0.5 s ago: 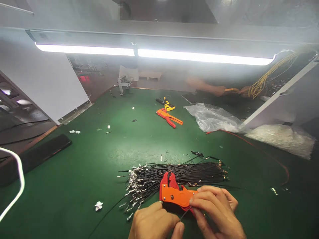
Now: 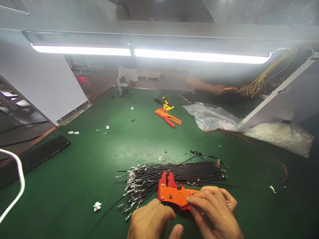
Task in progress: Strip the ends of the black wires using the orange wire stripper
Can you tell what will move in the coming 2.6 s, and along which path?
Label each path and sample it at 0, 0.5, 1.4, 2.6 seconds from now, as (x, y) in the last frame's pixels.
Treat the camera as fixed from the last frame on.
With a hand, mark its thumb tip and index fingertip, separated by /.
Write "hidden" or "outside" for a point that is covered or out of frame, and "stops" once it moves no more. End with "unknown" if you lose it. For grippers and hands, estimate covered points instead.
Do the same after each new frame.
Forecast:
orange wire stripper with red jaws: (178, 196) (178, 196) (180, 196) (193, 198)
single black wire with metal terminal: hidden hidden (141, 203) (114, 200)
left hand: (177, 226)/(174, 221) (173, 214)/(179, 226) (157, 198)/(157, 214) (144, 189)/(146, 193)
right hand: (195, 202)/(189, 201) (196, 202)/(190, 204) (194, 205)/(193, 189) (223, 233)/(223, 233)

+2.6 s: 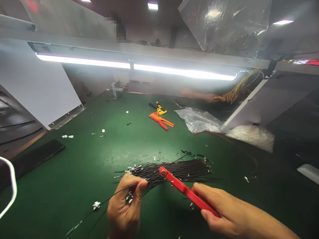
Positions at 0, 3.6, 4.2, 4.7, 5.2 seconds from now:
orange wire stripper with red jaws: (183, 189) hidden (190, 196) (190, 201) (188, 201)
single black wire with metal terminal: (118, 192) (112, 185) (115, 183) (117, 178) (113, 186)
left hand: (143, 182)/(145, 185) (137, 177)/(139, 184) (139, 177)/(140, 182) (141, 176)/(142, 186) (146, 186)/(149, 196)

